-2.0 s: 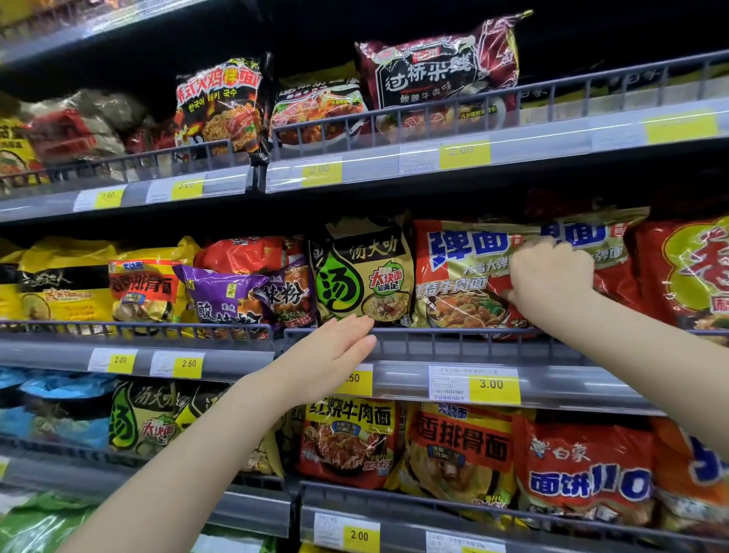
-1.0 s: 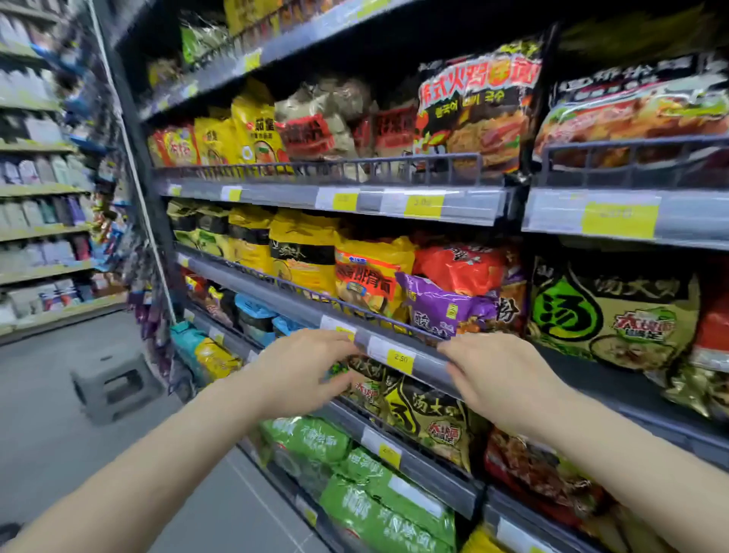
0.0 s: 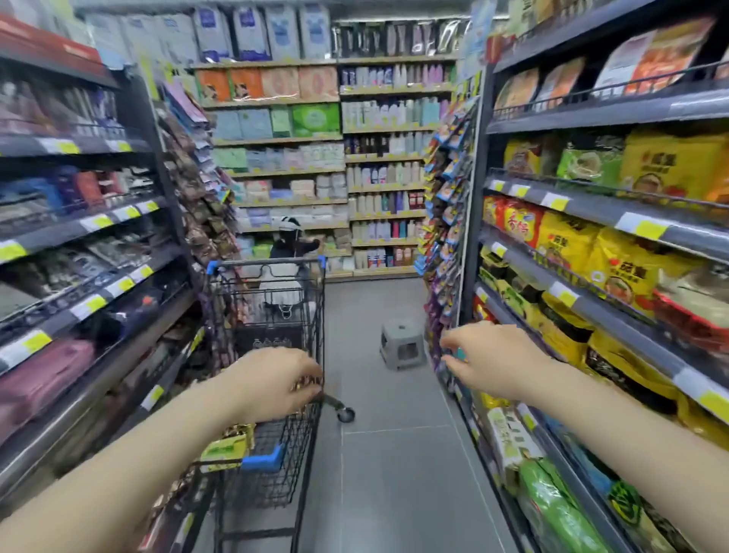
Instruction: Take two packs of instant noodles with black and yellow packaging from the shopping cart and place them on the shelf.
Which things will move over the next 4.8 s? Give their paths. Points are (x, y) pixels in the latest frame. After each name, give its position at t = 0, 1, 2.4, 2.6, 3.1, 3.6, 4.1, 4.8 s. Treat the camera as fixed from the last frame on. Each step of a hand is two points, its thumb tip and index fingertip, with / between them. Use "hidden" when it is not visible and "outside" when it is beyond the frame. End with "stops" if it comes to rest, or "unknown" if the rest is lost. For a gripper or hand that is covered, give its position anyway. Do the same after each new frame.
black and yellow noodle pack with yellow drop logo: hidden (222, 343) (280, 385) (283, 393) (284, 400) (281, 376) (289, 339) (289, 339)
black and yellow noodle pack with green drop logo: hidden (292, 371) (292, 371) (292, 371) (292, 371) (292, 371) (284, 383) (289, 393)
left hand: (326, 380)/(330, 366) (167, 317)/(172, 317) (224, 353)/(225, 365) (227, 363)/(228, 369) (235, 361)/(238, 366) (255, 359)/(261, 358) (279, 373)/(271, 370) (282, 390)/(270, 392)
right hand: (438, 346)/(441, 342) (242, 307)/(249, 308) (285, 382)/(298, 373) (288, 388)/(308, 377) (283, 393)/(299, 391) (283, 366)/(288, 364) (287, 332)/(295, 330) (288, 333)/(295, 329)

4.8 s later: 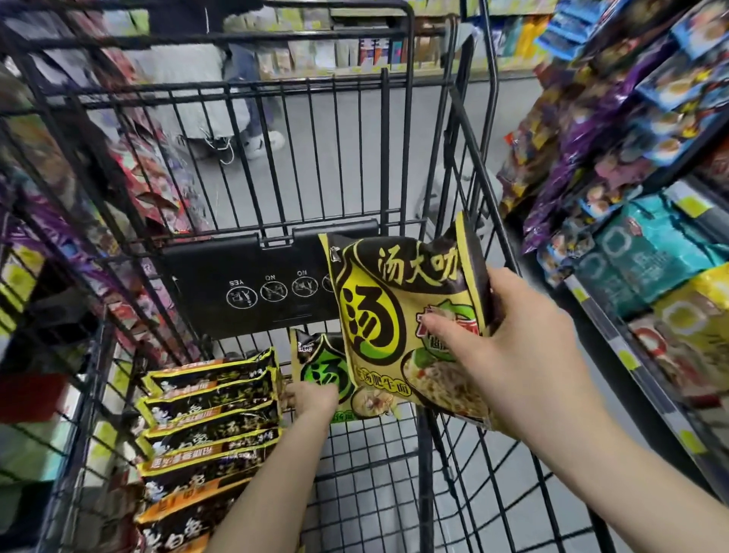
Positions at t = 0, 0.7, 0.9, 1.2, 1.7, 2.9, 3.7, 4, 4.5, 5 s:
black and yellow noodle pack with yellow drop logo: (410, 328) (423, 321) (435, 319) (483, 299) hidden hidden hidden hidden hidden hidden
black and yellow noodle pack with green drop logo: (339, 379) (362, 394) (358, 392) (319, 355) (273, 283) hidden hidden hidden hidden hidden
left hand: (332, 390)/(296, 390) (354, 390)/(334, 387) (346, 387)/(328, 379) (303, 376)/(275, 357) unknown
right hand: (420, 315)/(439, 291) (433, 307)/(453, 287) (443, 299)/(468, 279) (512, 262)/(533, 227) unknown

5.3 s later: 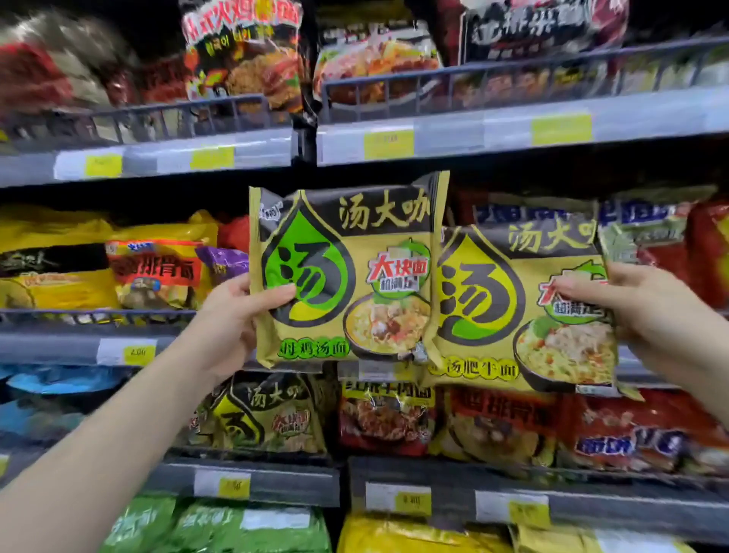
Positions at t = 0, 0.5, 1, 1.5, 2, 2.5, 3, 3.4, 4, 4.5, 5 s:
black and yellow noodle pack with yellow drop logo: (522, 302) (509, 249) (423, 246) (415, 257) (426, 263) (426, 263) (426, 263) hidden hidden hidden hidden
black and yellow noodle pack with green drop logo: (346, 273) (316, 261) (301, 252) (305, 257) (330, 265) (366, 255) (414, 235) (398, 256) (397, 259) (398, 247) (398, 247)
left hand: (308, 293)/(302, 286) (280, 298)/(275, 302) (252, 285)/(250, 282) (258, 293)/(258, 281) (287, 297)/(282, 284) (308, 259)/(316, 265) (342, 326)/(337, 296) (342, 326)/(338, 296) (343, 326)/(341, 299) (341, 341)/(339, 300) (227, 205)/(233, 228)
right hand: (554, 301)/(540, 284) (537, 224)/(544, 228) (423, 234)/(449, 229) (413, 256)/(442, 237) (427, 209)/(434, 224) (395, 264)/(397, 260) (433, 246)/(441, 242) (414, 269)/(431, 260) (422, 276)/(470, 204) (348, 271)/(349, 265) (314, 173)/(315, 191)

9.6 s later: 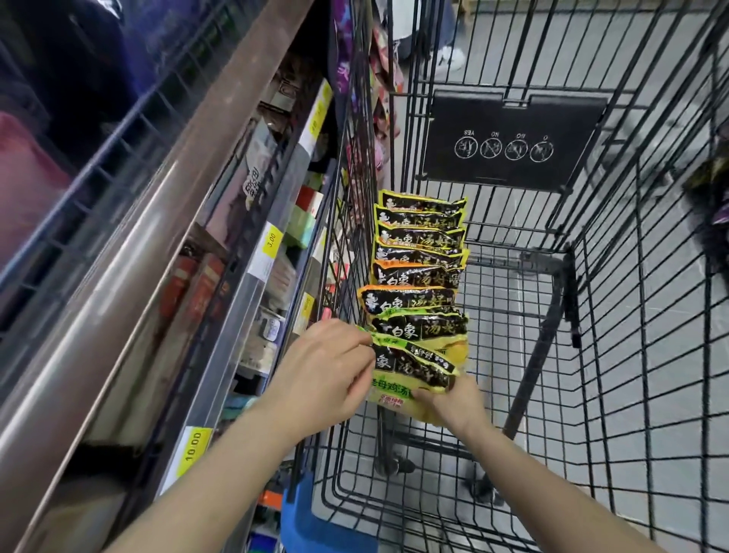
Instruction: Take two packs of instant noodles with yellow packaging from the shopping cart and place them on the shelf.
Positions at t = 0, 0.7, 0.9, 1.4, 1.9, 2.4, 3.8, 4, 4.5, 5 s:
yellow chicken soup noodle pack with green label: (408, 377) (492, 301) (508, 290) (527, 295) (587, 250) hidden hidden hidden hidden hidden
yellow chicken soup noodle pack with green label: (421, 328) (421, 347) (418, 345) (421, 357) (449, 341) (619, 19) hidden hidden hidden hidden
left hand: (374, 364)/(370, 369) (407, 341)/(402, 340) (400, 354)/(401, 354) (424, 362)/(395, 353) (451, 324)/(421, 333) unknown
right hand: (412, 391)/(423, 378) (516, 293)/(527, 299) (539, 284)/(546, 285) (560, 291)/(573, 297) (644, 238)/(647, 248) unknown

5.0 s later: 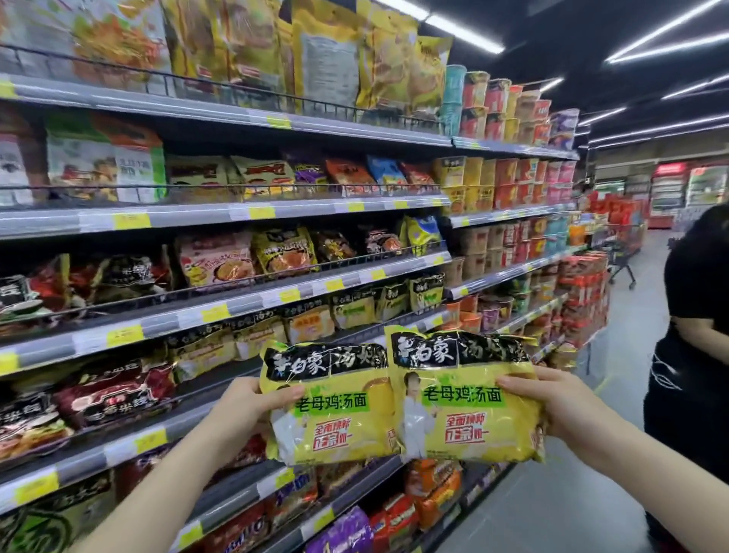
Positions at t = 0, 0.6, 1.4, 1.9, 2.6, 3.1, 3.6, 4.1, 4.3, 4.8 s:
yellow chicken soup noodle pack with green label: (465, 395) (451, 290) (432, 279) (433, 300) (399, 302) (391, 301) (406, 289) stops
yellow chicken soup noodle pack with green label: (330, 401) (368, 328) (349, 323) (343, 343) (343, 336) (341, 334) (347, 327) (361, 316) stops
left hand: (311, 384)/(284, 410) (352, 322)/(335, 327) (336, 321)/(334, 325) (334, 342)/(328, 347) (342, 333)/(321, 340) (340, 330)/(320, 338) (337, 326)/(332, 331) (351, 307)/(347, 321) (344, 318)/(336, 321) (357, 335)/(336, 331)
right hand: (493, 382)/(485, 378) (465, 307)/(461, 310) (427, 300)/(415, 308) (405, 302)/(406, 305) (365, 301)/(370, 299) (366, 306)/(374, 301) (377, 296)/(382, 302) (367, 311)/(364, 313) (371, 301)/(371, 302) (370, 304)/(375, 297)

